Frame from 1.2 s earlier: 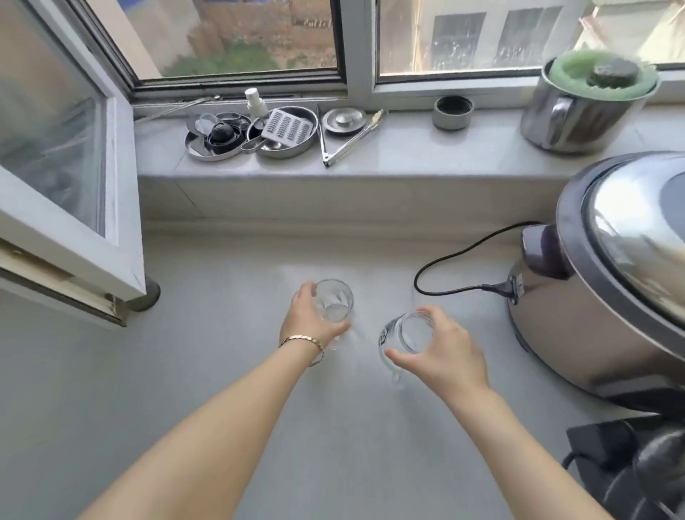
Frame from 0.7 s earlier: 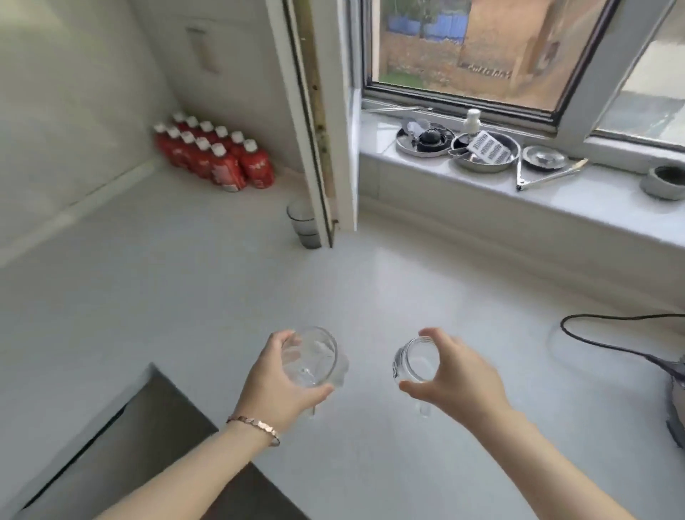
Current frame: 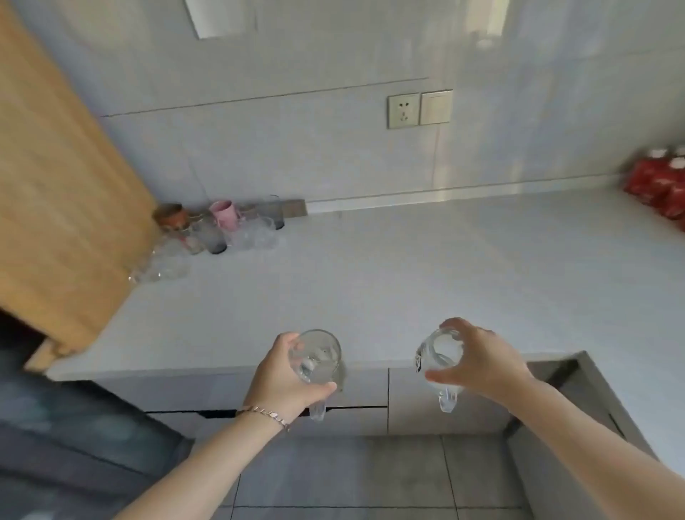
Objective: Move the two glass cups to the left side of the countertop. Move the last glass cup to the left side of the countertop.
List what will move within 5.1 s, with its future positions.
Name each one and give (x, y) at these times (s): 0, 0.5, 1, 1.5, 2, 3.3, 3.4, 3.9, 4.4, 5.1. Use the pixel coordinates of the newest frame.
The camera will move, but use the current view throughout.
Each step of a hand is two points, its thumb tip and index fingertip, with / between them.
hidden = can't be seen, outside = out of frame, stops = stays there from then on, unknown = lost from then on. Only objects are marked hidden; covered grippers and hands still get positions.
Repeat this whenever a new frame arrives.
clear glass mug with handle: (318, 361) (208, 290) (195, 254) (203, 257) (206, 257) hidden hidden hidden hidden hidden
glass jar mug with black logo: (440, 356) (293, 275) (255, 260) (232, 257) (227, 254) hidden hidden hidden hidden hidden
gray tinted glass tumbler: outside outside outside outside outside outside outside outside outside (548, 302)
left hand: (334, 382)/(304, 334) (222, 297)/(195, 272) (203, 259)/(189, 243) (205, 261)/(200, 247) (207, 261)/(199, 242) (549, 303)/(547, 308) (580, 306)/(577, 310) (650, 280)/(657, 280) (654, 286)/(658, 286) (439, 296)/(432, 295)
right hand: (421, 374)/(434, 329) (281, 285)/(288, 260) (243, 267)/(251, 247) (216, 260)/(238, 243) (211, 259)/(234, 241) (681, 399)/outside outside outside outside (541, 308)/(533, 268)

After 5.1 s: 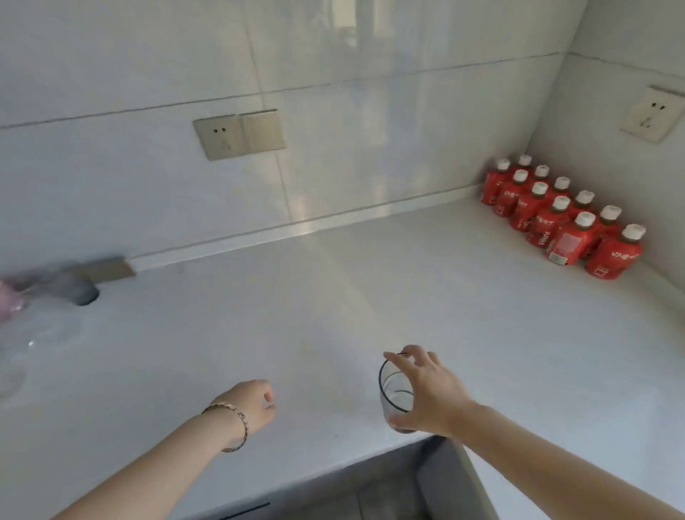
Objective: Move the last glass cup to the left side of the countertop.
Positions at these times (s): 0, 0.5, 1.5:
gray tinted glass tumbler: (400, 392) (99, 458) (12, 358)
left hand: (273, 405)/(270, 398) outside outside
right hand: (388, 412)/(381, 347) (79, 479)/(99, 396) outside/(44, 327)

